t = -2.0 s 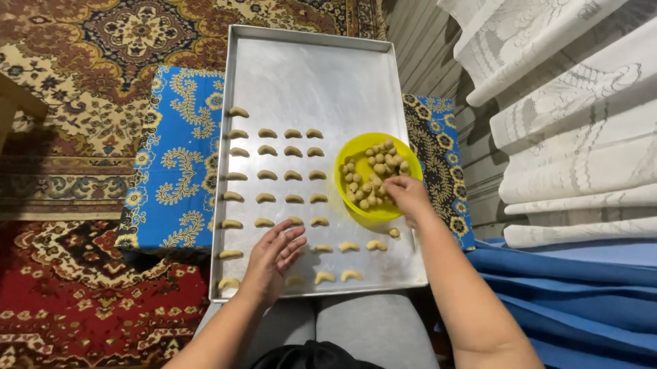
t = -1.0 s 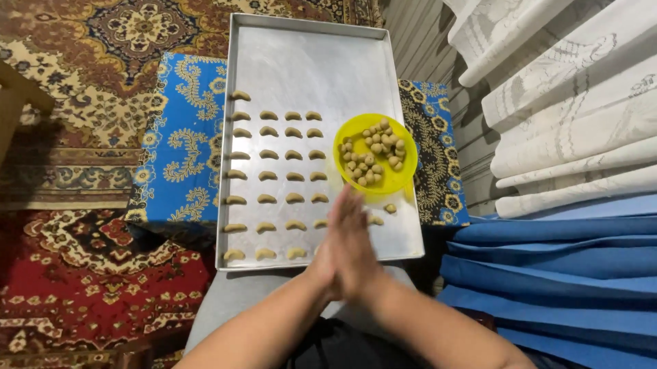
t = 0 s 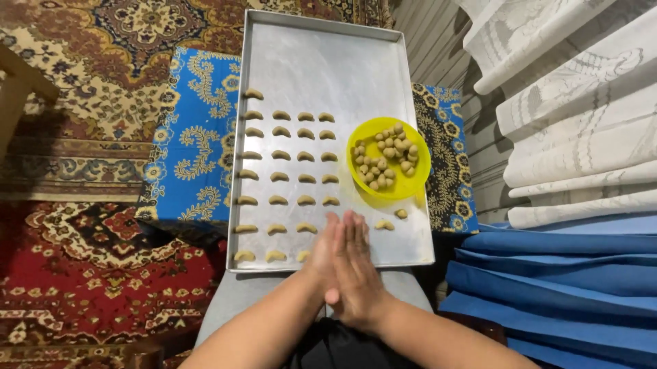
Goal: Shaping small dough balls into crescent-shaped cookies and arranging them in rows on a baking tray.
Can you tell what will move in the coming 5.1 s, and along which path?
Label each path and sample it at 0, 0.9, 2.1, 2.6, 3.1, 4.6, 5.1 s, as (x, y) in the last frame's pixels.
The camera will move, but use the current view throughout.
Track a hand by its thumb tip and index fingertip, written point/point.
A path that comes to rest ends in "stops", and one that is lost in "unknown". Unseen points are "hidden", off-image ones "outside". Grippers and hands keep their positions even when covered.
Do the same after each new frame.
cookie dough piece: hidden hidden hidden hidden hidden (353, 252) (369, 263)
left hand: (332, 214)/(366, 216) (350, 237)/(356, 206) (315, 203)/(376, 195) (327, 221)/(379, 213) (316, 215)/(365, 205) (311, 211)/(359, 218) (347, 220)/(351, 212)
right hand: (326, 303)/(341, 226) (331, 287)/(346, 223) (326, 264)/(351, 212) (338, 229)/(380, 183) (329, 292)/(348, 221) (405, 250)/(377, 184) (370, 267)/(366, 255)

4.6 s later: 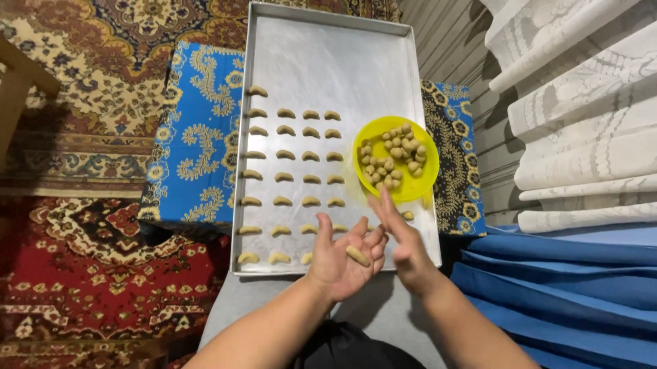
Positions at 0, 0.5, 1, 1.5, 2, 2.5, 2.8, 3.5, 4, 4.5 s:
cookie dough piece: (358, 256) (380, 267) (398, 257) (391, 258) stops
cookie dough piece: (391, 229) (391, 229) (391, 229) (391, 229) (388, 228) (375, 245) (363, 261) hidden hidden hidden
left hand: (316, 214)/(364, 222) (352, 224)/(356, 214) (376, 233)/(358, 211) (353, 247)/(348, 228) (350, 244)/(345, 228) (357, 223)/(382, 228) (342, 215)/(387, 220) (354, 223)/(392, 196) (332, 218)/(389, 210) (345, 226)/(392, 205)
right hand: (413, 261)/(384, 188) (375, 273)/(372, 261) (398, 261)/(395, 253) (391, 260)/(389, 251) (389, 235)/(389, 224) (363, 262)/(356, 251) (385, 241)/(366, 214) (345, 271)/(374, 218) (348, 262)/(373, 214) (362, 272)/(382, 208)

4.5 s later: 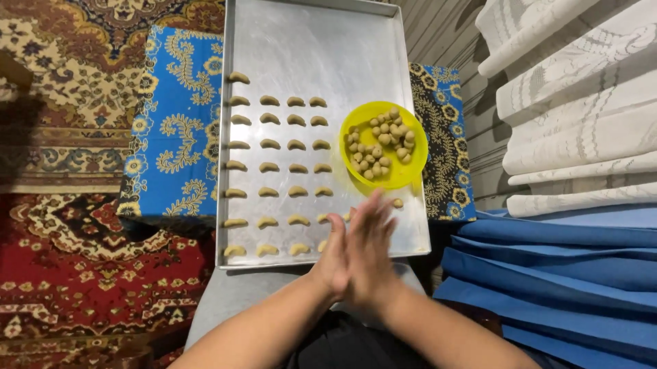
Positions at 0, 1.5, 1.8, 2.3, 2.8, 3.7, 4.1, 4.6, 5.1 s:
cookie dough piece: hidden (356, 246) (369, 231) (384, 212) stops
cookie dough piece: (397, 203) (397, 203) (397, 203) (397, 203) (397, 203) (380, 215) hidden hidden hidden
left hand: (330, 216)/(379, 193) (319, 213)/(352, 215) (361, 225)/(350, 203) (342, 211)/(338, 205) (336, 212)/(334, 211) (337, 204)/(344, 206) (326, 190)/(374, 202) (323, 209)/(368, 203) (323, 197)/(377, 199)
right hand: (349, 262)/(369, 197) (355, 254)/(351, 238) (363, 259)/(353, 252) (381, 215)/(384, 207) (387, 223)/(387, 210) (378, 221)/(384, 208) (329, 243)/(339, 193) (339, 233)/(372, 185) (320, 320)/(350, 222)

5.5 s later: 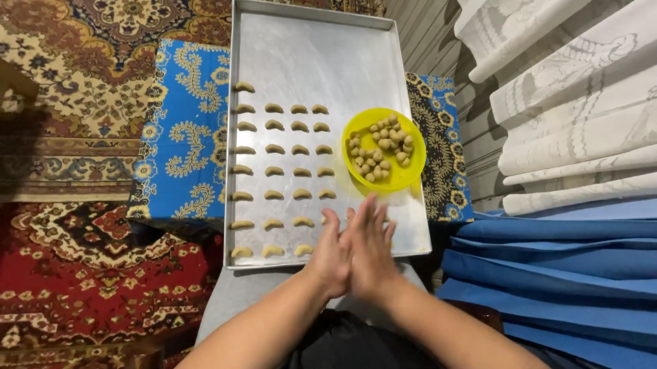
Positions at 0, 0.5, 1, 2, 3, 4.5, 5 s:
left hand: (324, 208)/(373, 198) (346, 249)/(372, 201) (315, 212)/(373, 206) (325, 218)/(382, 216) (327, 219)/(383, 217) (324, 201)/(374, 198) (322, 214)/(362, 217)
right hand: (347, 235)/(384, 183) (345, 272)/(375, 204) (338, 237)/(376, 193) (350, 227)/(383, 188) (351, 230)/(384, 188) (338, 273)/(365, 202) (358, 259)/(360, 238)

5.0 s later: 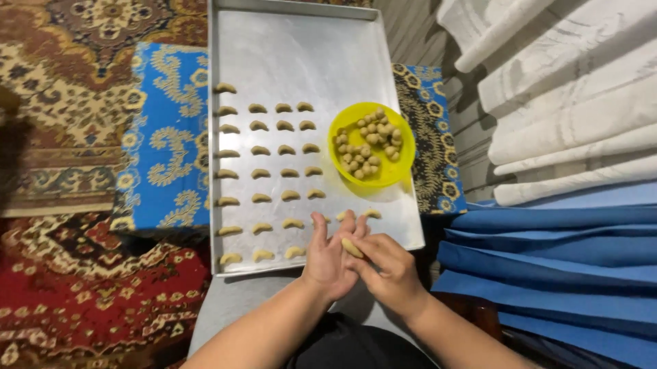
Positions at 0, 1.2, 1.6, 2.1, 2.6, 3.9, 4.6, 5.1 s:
cookie dough piece: (352, 247) (396, 214) stops
cookie dough piece: hidden hidden hidden (370, 170) (338, 239) hidden hidden hidden
left hand: (311, 215)/(353, 214) (338, 223)/(338, 218) (336, 223)/(339, 218) (328, 214)/(331, 210) (321, 202)/(359, 204) (313, 214)/(352, 211) (326, 206)/(371, 212) (329, 211)/(374, 212)
right hand: (347, 260)/(348, 238) (396, 217)/(396, 211) (398, 214)/(398, 204) (369, 168)/(375, 164) (327, 251)/(330, 230) (318, 287)/(350, 207) (330, 250)/(365, 187) (314, 316)/(337, 226)

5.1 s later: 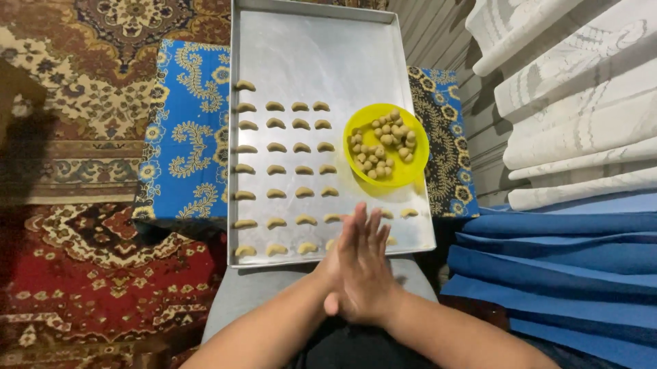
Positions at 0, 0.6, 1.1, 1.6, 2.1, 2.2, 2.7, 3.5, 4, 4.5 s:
left hand: (343, 208)/(387, 211) (350, 216)/(375, 228) (342, 203)/(378, 205) (372, 220)/(373, 211) (327, 211)/(370, 196) (325, 208)/(377, 201) (333, 214)/(380, 210) (324, 202)/(366, 198) (315, 201)/(369, 205) (318, 205)/(360, 203)
right hand: (327, 309)/(352, 222) (348, 238)/(384, 185) (330, 295)/(358, 211) (344, 236)/(388, 181) (331, 292)/(357, 214) (349, 269)/(371, 201) (355, 245)/(384, 184) (334, 300)/(357, 211) (361, 238)/(372, 182) (355, 244)/(354, 226)

